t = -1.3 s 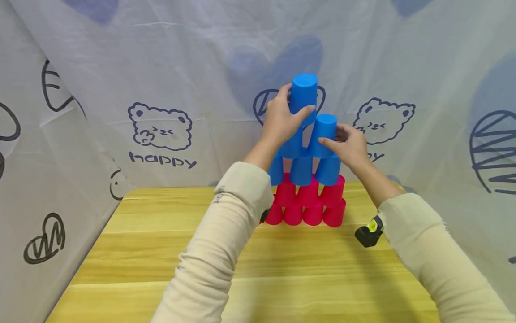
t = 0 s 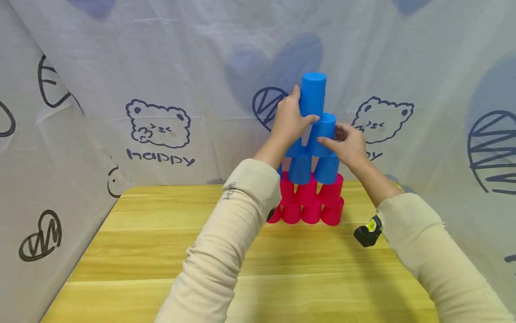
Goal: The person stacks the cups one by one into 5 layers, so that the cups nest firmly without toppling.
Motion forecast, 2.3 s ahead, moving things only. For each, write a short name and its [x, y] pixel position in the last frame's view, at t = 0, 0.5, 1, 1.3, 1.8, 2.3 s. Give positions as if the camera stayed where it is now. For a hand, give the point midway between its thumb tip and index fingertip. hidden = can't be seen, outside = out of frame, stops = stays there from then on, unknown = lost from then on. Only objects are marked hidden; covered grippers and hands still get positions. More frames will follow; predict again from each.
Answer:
left hand: [302, 103] [302, 106] [301, 105] [294, 99] [268, 114] [244, 140]

